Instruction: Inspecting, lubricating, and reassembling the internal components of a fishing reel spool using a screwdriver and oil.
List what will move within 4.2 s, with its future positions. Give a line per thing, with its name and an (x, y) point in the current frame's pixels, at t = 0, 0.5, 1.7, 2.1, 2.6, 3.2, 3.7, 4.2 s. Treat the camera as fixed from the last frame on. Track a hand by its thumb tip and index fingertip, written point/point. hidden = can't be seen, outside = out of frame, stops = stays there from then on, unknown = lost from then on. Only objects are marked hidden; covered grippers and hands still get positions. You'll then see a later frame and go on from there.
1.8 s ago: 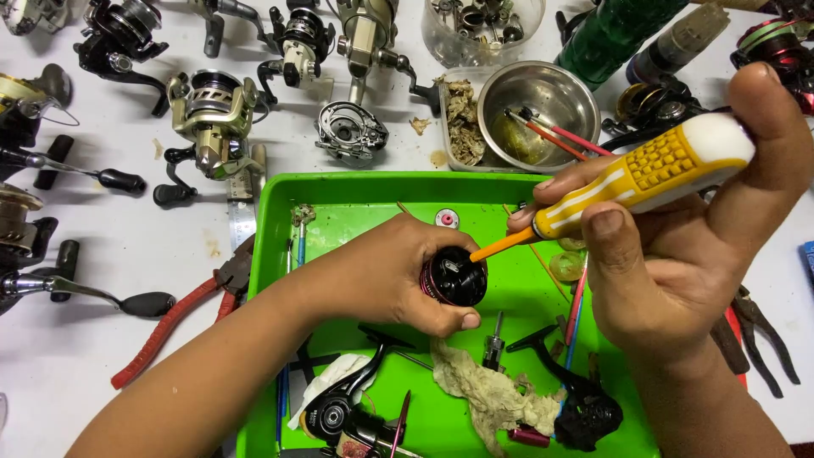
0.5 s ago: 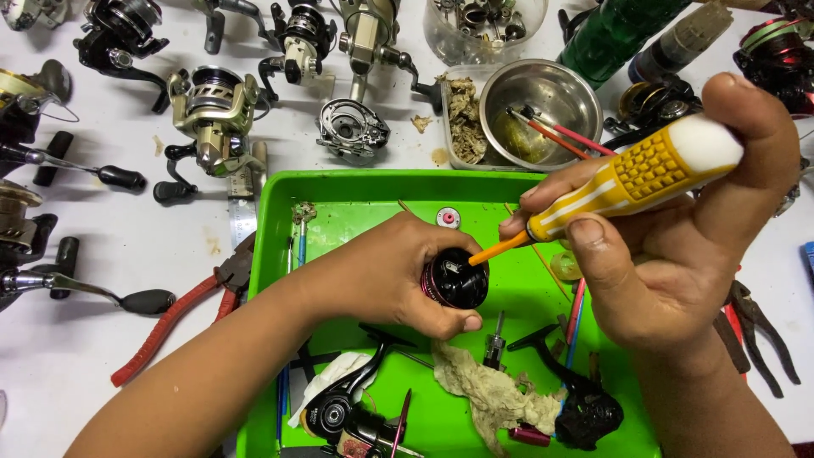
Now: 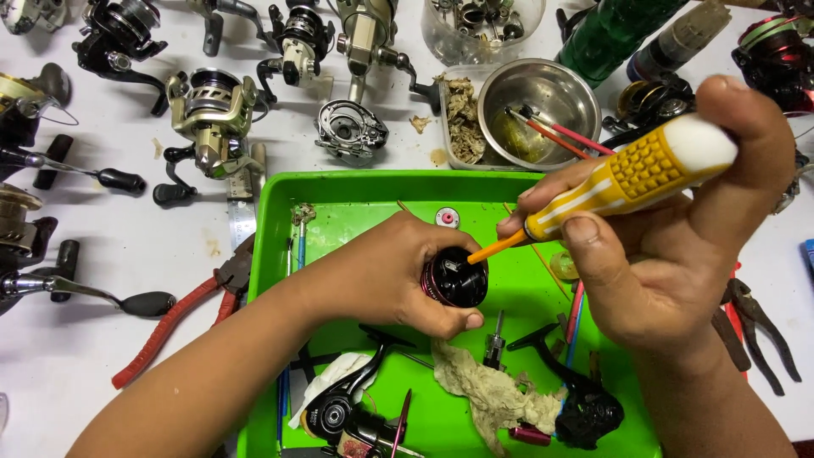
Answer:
yellow and white screwdriver: (610, 187) (604, 194) (610, 201) (614, 200) (616, 203) (633, 199) (629, 196) (625, 196)
left hand: (471, 324)/(476, 286) (472, 329)/(467, 294) (484, 316)/(469, 280) (485, 311)/(477, 270) (487, 303)/(480, 260) (468, 323)/(476, 280) (469, 325)/(474, 288) (469, 326)/(464, 293)
right hand: (582, 214)/(712, 110) (575, 219)/(693, 118) (582, 214)/(708, 137) (582, 213)/(719, 139) (580, 206)/(739, 148) (605, 214)/(803, 110) (598, 205)/(778, 111) (593, 209)/(756, 120)

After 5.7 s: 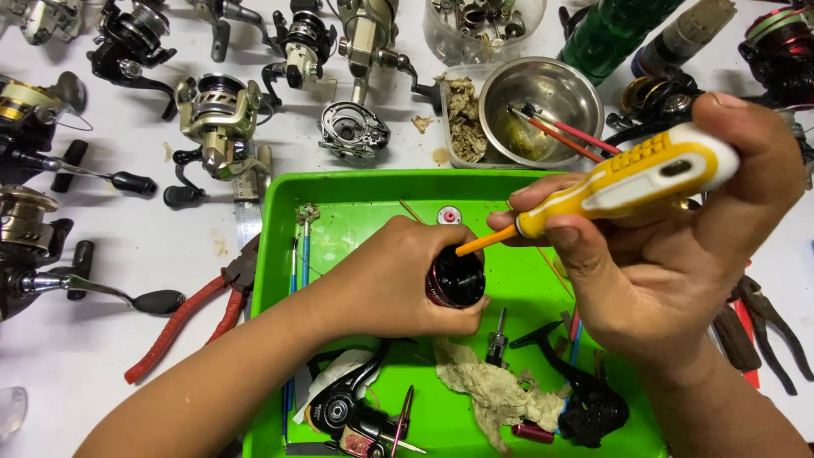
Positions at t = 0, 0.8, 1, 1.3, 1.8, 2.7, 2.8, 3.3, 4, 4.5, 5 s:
black and magenta reel spool: (455, 276) (459, 279) (458, 283) (455, 282) (453, 273) (459, 285) (459, 287) (458, 286) (463, 280) (482, 285) (463, 315)
yellow and white screwdriver: (603, 195) (610, 196) (627, 207) (623, 210) (614, 216) (524, 327) (521, 324) (522, 316) (625, 230) (731, 176) (693, 230)
left hand: (480, 308)/(459, 283) (484, 310)/(463, 284) (487, 316)/(467, 289) (480, 310)/(461, 283) (481, 295)/(467, 260) (472, 337)/(495, 295) (476, 339)/(491, 298) (484, 334)/(478, 298) (504, 340)/(489, 287) (494, 338)/(510, 270) (480, 365)/(495, 327)
right hand: (561, 211)/(707, 129) (554, 233)/(767, 114) (546, 252)/(801, 137) (584, 239)/(751, 150) (571, 235)/(737, 169) (554, 324)/(463, 291) (549, 321)/(462, 287) (529, 319)/(472, 286) (557, 236)/(563, 215) (686, 215)/(688, 150) (771, 245)/(781, 127)

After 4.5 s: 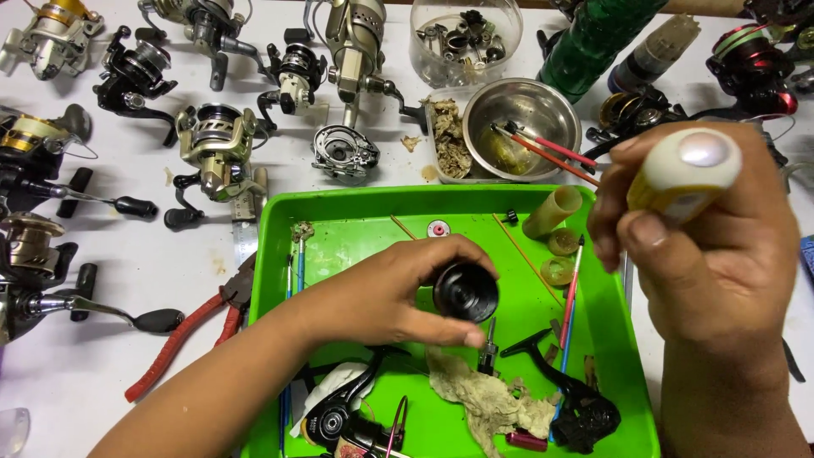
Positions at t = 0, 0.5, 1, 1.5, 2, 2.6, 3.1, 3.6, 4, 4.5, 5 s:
black and magenta reel spool: (464, 293) (448, 322) (444, 327) (445, 326) (444, 324) (438, 315) (441, 323) stops
yellow and white screwdriver: (674, 184) (638, 235) (572, 226) (560, 228) (553, 232) (541, 227) (543, 219) (549, 219) (549, 218) (550, 220) (554, 228)
left hand: (476, 343)/(491, 278) (464, 370)/(478, 333) (451, 375)/(475, 347) (457, 375)/(470, 347) (459, 373)/(472, 344) (455, 355)/(459, 338) (453, 362)/(469, 340) stops
right hand: (636, 221)/(638, 162) (696, 245)/(706, 141) (571, 230)/(610, 159) (563, 238)/(589, 158) (568, 249)/(578, 142) (524, 254)/(591, 165) (526, 247)/(588, 144) (524, 241)/(597, 148) (517, 231)/(589, 146) (506, 240)/(629, 125) (539, 261)/(613, 171)

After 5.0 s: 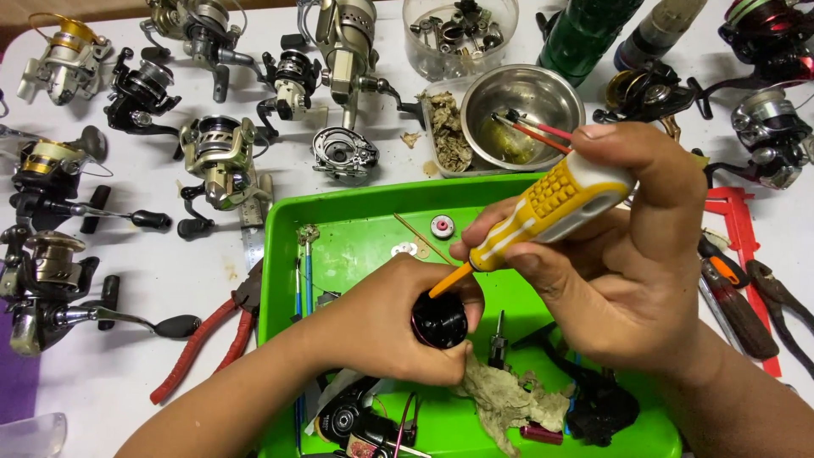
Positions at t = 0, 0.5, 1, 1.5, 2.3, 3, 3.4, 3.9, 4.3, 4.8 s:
black and magenta reel spool: (439, 318) (439, 307) (440, 285) (440, 284) (447, 274) (444, 278) (445, 279) (451, 274) (438, 248) (454, 237)
yellow and white screwdriver: (534, 219) (534, 222) (660, 200) (693, 230) (505, 309) (506, 309) (505, 303) (569, 213) (559, 307) (541, 354)
left hand: (457, 354)/(465, 333) (456, 338)/(466, 318) (474, 343)/(467, 271) (468, 333)/(468, 268) (465, 325)/(468, 249) (469, 331)/(465, 255) (471, 324)/(459, 259) (471, 327)/(469, 246) (457, 248)/(465, 208) (438, 223)/(457, 206)
right hand: (523, 253)/(589, 157) (509, 247)/(595, 153) (679, 209)/(622, 193) (706, 237)/(658, 222) (509, 325)/(448, 289) (507, 325)/(456, 295) (507, 322)/(443, 275) (543, 255)/(534, 179) (526, 305)/(523, 228) (506, 337)/(508, 284)

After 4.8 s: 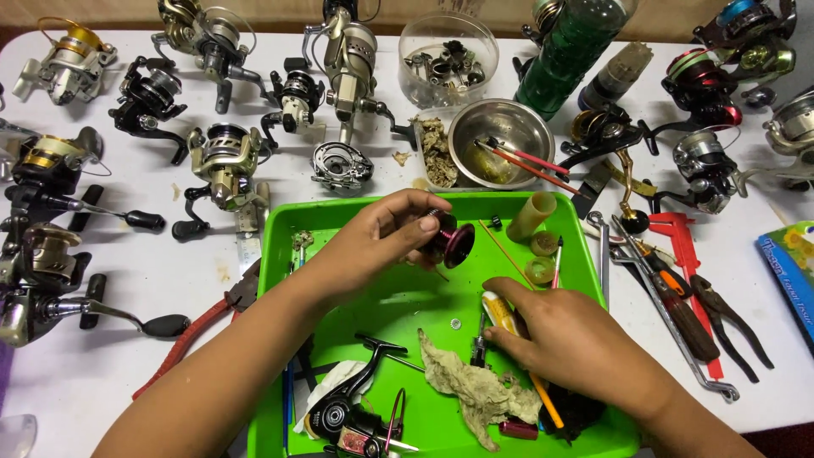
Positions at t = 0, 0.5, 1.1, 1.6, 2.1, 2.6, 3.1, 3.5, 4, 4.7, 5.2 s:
black and magenta reel spool: (446, 239) (435, 231) (436, 234) (442, 272) (442, 286) (441, 249) (423, 229) (441, 234) (418, 275) stops
long thin wooden stick: (509, 258) (509, 258) (509, 258) (509, 258) (509, 258) (509, 258) (509, 258) (506, 237) (482, 217) (481, 140) (476, 195)
left hand: (434, 225)/(448, 213) (417, 209)/(445, 211) (420, 214)/(446, 219) (440, 242)/(454, 284) (443, 253)/(446, 299) (438, 236)/(456, 227) (419, 201)/(443, 212) (445, 199)/(458, 214) (447, 309)/(442, 273) (443, 303)/(448, 267) (444, 299)/(447, 264)
right hand: (488, 336)/(489, 288) (512, 278)/(487, 218) (490, 261)/(472, 212) (458, 296)/(455, 247) (453, 307)/(445, 255) (457, 269)/(452, 219) (570, 265)/(533, 217) (520, 265)/(514, 257) (529, 263)/(503, 242) (536, 186)/(537, 176) (484, 257)/(493, 236)

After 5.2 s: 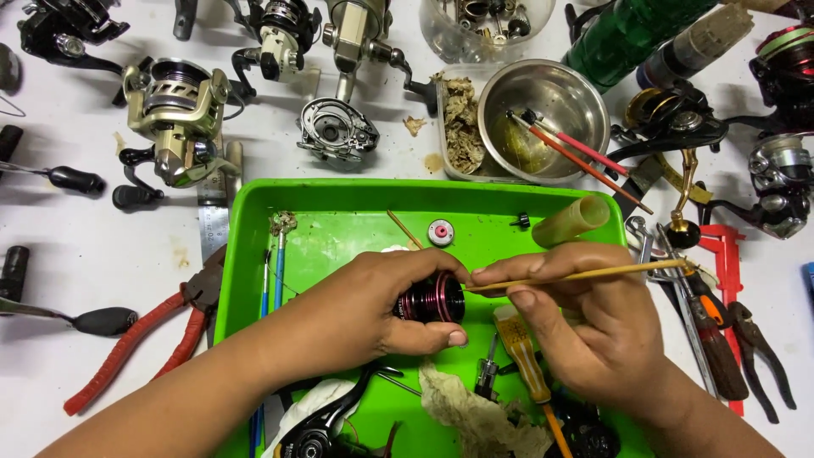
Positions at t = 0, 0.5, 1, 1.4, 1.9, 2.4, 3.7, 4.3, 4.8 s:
long thin wooden stick: (579, 276) (555, 300) (557, 324) (560, 330) (572, 328) (569, 330) (575, 309) (594, 322) (602, 304)
right hand: (523, 297)/(541, 273) (506, 310)/(520, 298) (500, 325)/(519, 322) (500, 326)/(522, 334) (515, 328)/(534, 324) (508, 328)/(523, 327) (515, 316)/(530, 314) (527, 323)/(557, 320) (540, 306)/(563, 304)

